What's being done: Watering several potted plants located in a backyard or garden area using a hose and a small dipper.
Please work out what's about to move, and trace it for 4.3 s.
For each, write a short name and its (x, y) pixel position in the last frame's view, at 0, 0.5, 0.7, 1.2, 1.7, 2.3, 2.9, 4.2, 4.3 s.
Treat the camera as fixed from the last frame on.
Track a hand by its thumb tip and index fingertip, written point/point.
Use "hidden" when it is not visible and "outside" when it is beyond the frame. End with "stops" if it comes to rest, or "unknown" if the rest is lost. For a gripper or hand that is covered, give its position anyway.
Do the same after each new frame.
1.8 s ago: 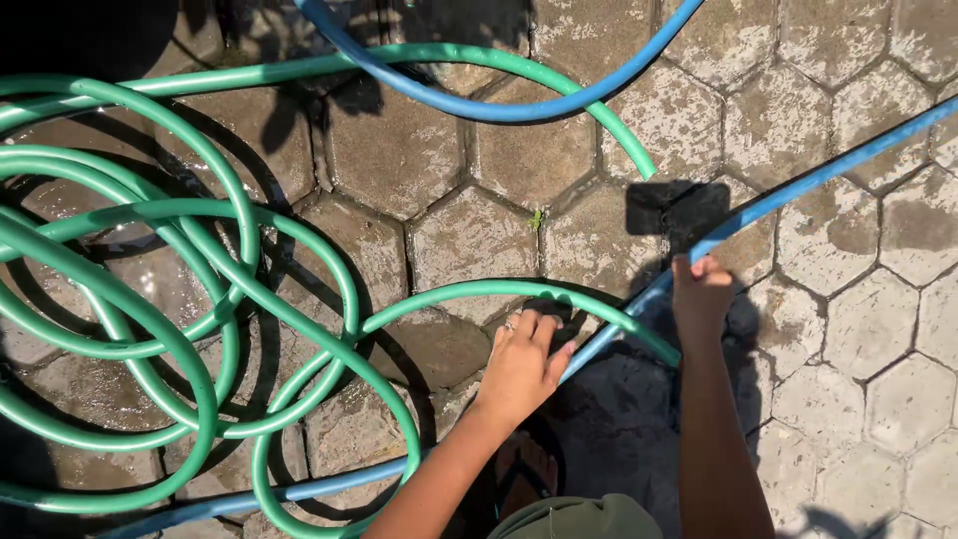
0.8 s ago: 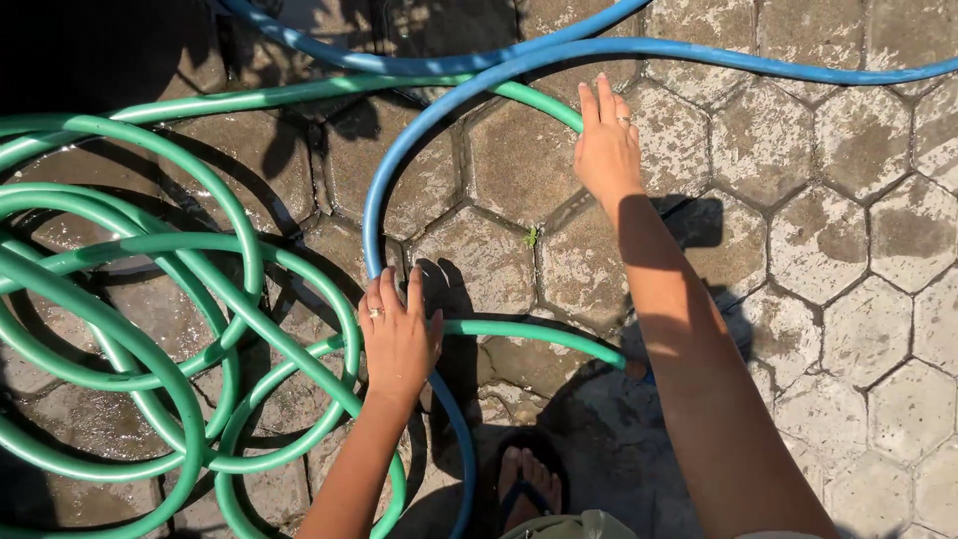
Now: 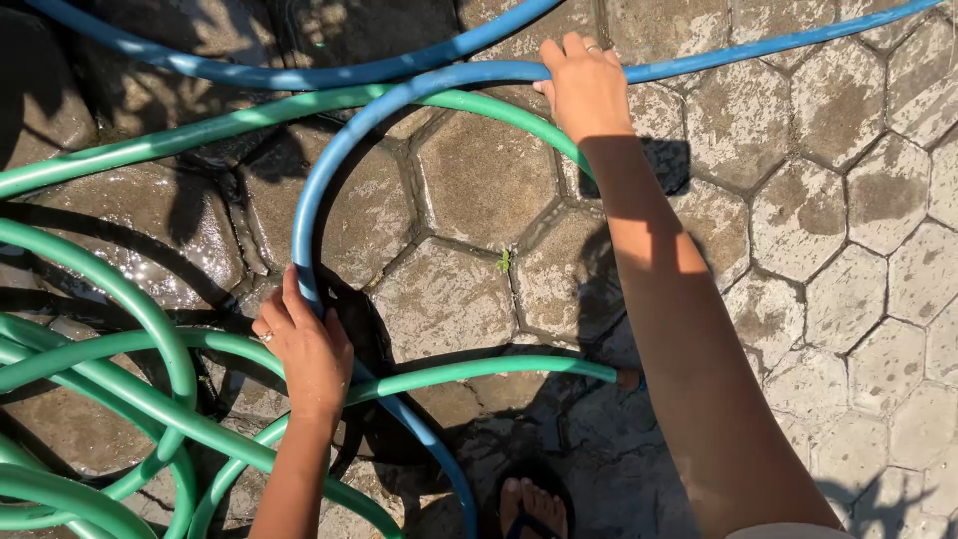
blue garden hose: (352, 132) (425, 478) (465, 463) (462, 297) (250, 491) (230, 264) (504, 477) outside outside
left hand: (334, 314)/(287, 266) (351, 451)/(370, 426) (275, 497)/(284, 482) outside/(30, 510) outside outside/(82, 529) outside/(218, 427) outside outside
right hand: (535, 88)/(545, 62) (524, 418)/(522, 394) (730, 273)/(782, 258) (723, 353)/(764, 353) outside/(366, 538) (276, 283)/(295, 247) outside unknown

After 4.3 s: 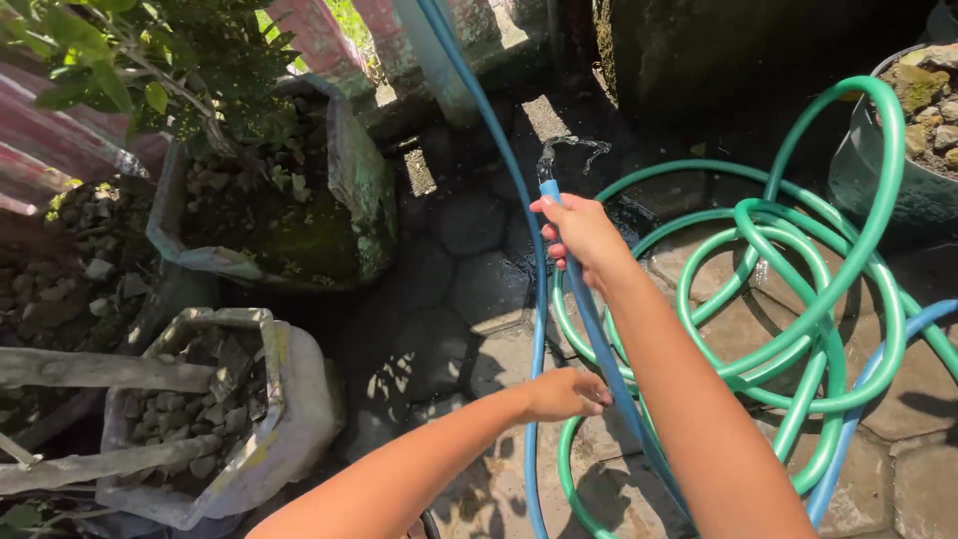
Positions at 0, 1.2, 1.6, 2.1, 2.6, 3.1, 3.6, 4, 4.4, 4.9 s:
blue garden hose: (599, 341) (370, 433) (386, 425) (418, 398) (413, 396) (355, 309) (331, 328) (360, 323) (237, 363) (161, 407)
left hand: (596, 396)/(599, 386) (202, 271)/(217, 276) (202, 261)/(220, 270) (268, 264)/(280, 261) (300, 273)/(309, 271) (308, 291)/(313, 258) (248, 236)/(269, 226) (299, 273)/(294, 266) (340, 349)/(330, 350) (217, 414)/(228, 400)
right hand: (548, 204)/(539, 221) (218, 321)/(263, 356) (253, 305)/(290, 339) (308, 268)/(336, 302) (296, 270)/(326, 310) (236, 223)/(252, 231) (214, 224)/(228, 195) (205, 243)/(205, 229) (202, 348)/(210, 350) (130, 417)/(146, 416)

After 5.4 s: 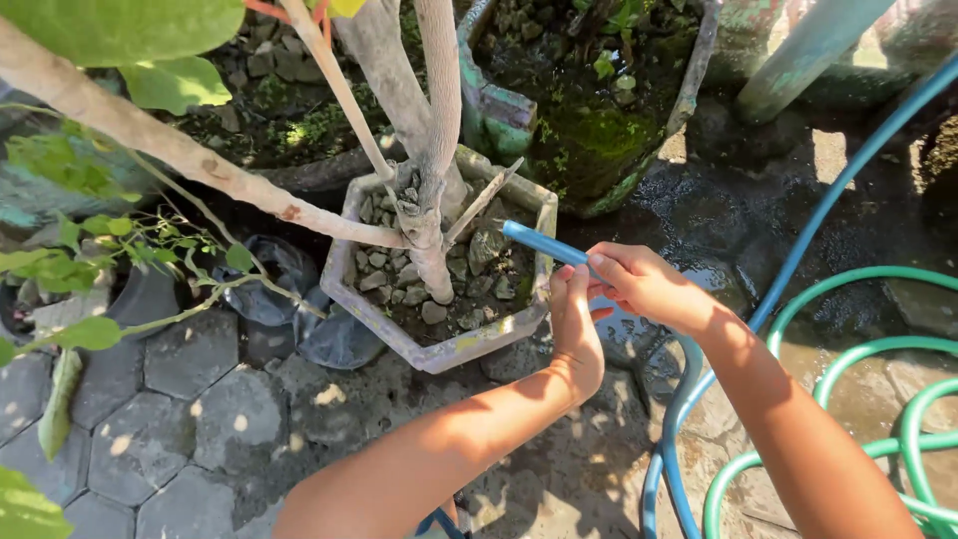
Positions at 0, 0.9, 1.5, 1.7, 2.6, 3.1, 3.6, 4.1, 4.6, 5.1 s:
blue garden hose: (554, 249) (480, 257) (481, 252) (480, 253) (511, 268) (590, 492) outside (227, 454) (146, 430) (164, 420)
left hand: (574, 267)/(585, 268) (500, 256)/(513, 254) (496, 249)/(515, 258) (495, 251)/(514, 256) (536, 264)/(566, 274) (494, 352)/(492, 347) (485, 450)/(483, 443) (212, 486)/(226, 474) (97, 334)/(117, 324) (193, 301)/(215, 290)
right hand: (592, 258)/(580, 275) (491, 258)/(496, 283) (487, 259)/(495, 278) (488, 260)/(496, 278) (534, 273)/(544, 287) (539, 402)/(555, 420) (498, 384)/(471, 390) (221, 377)/(216, 388) (83, 281)/(101, 295) (65, 246)/(99, 291)

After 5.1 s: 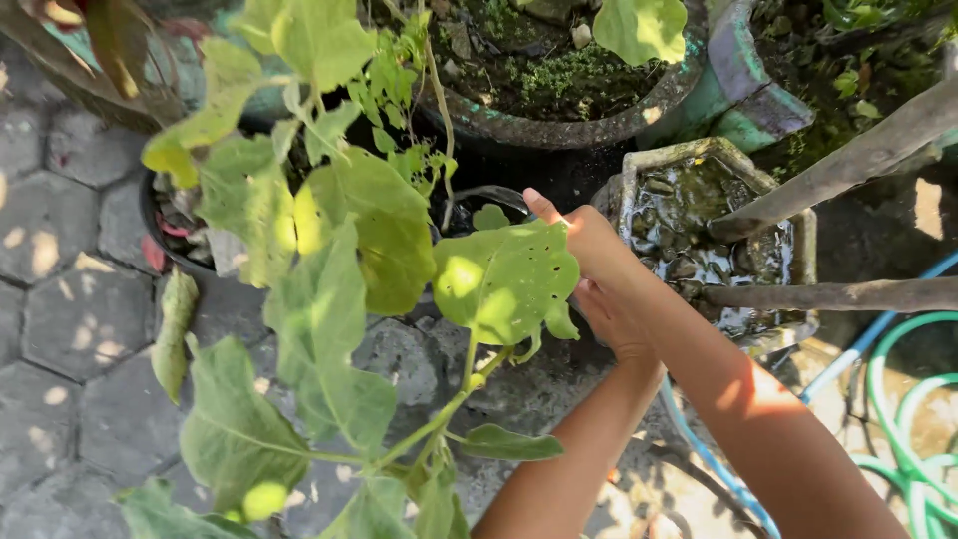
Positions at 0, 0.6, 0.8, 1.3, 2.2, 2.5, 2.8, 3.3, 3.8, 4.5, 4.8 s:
blue garden hose: (686, 427) (675, 450) (707, 444) (722, 445) (706, 440) (699, 438) (707, 429) (802, 382) (703, 360) (706, 418) (703, 427)
left hand: (596, 274)/(610, 265) (599, 300)/(605, 304) (652, 304)/(650, 312) (621, 326)/(629, 333) (620, 316)/(622, 318) (608, 313)/(607, 309) (603, 301)/(610, 292) (592, 192)/(603, 202) (655, 239)/(646, 241) (683, 289)/(679, 295) (674, 283)/(670, 286)
right hand: (535, 194)/(552, 255) (612, 268)/(593, 300) (645, 278)/(644, 323) (625, 302)/(623, 349) (616, 295)/(616, 342) (604, 291)/(606, 338) (614, 275)/(610, 328) (689, 280)/(713, 333) (683, 180)/(665, 218) (577, 187)/(572, 181) (603, 199)/(592, 184)

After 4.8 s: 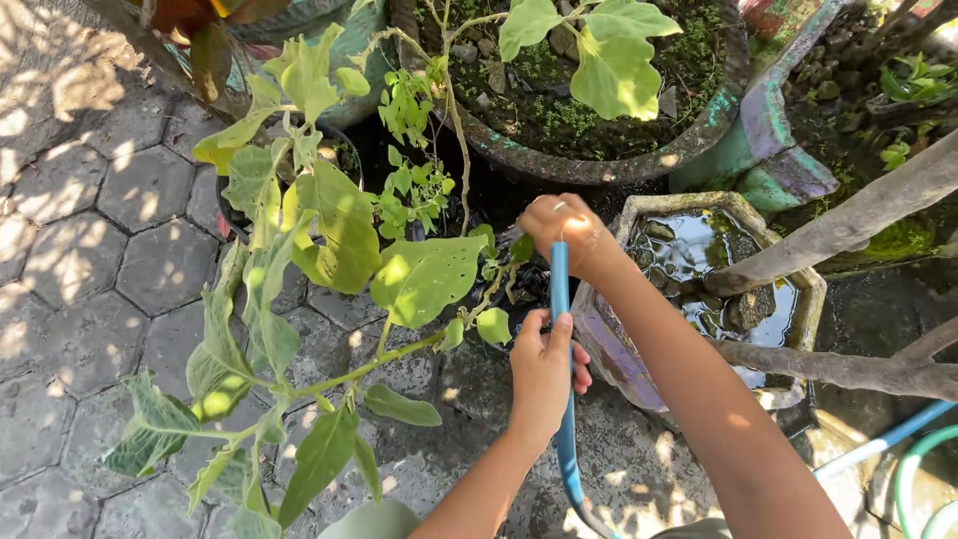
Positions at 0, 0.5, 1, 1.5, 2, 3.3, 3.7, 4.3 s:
blue garden hose: (566, 442) (577, 413) (628, 428) (594, 442) (572, 445) (518, 438) (505, 454) (487, 478)
left hand: (566, 315)/(570, 319) (562, 298)/(554, 293) (531, 293)/(556, 279) (600, 301)/(610, 307) (603, 307)/(599, 319) (515, 368)/(515, 365) unknown
right hand: (536, 238)/(526, 224) (547, 259)/(539, 232) (546, 267)/(535, 230) (631, 194)/(604, 254) (645, 208)/(626, 264) unknown

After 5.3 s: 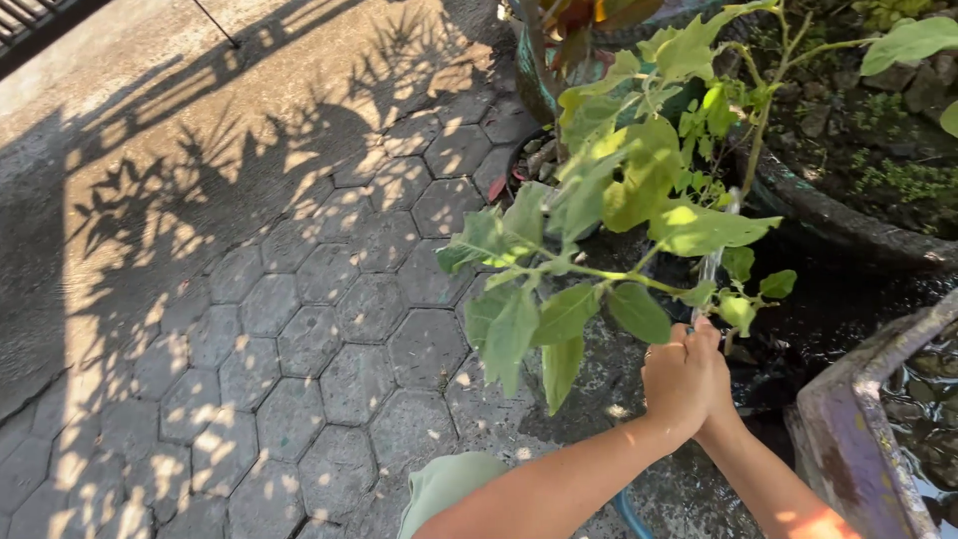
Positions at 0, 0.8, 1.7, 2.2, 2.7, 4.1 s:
blue garden hose: (629, 514) (737, 483) hidden hidden hidden hidden
left hand: (697, 334)/(699, 345) (623, 287)/(645, 280) (157, 320)/(149, 489) unknown
right hand: (689, 342)/(689, 339) (664, 420)/(657, 441) unknown

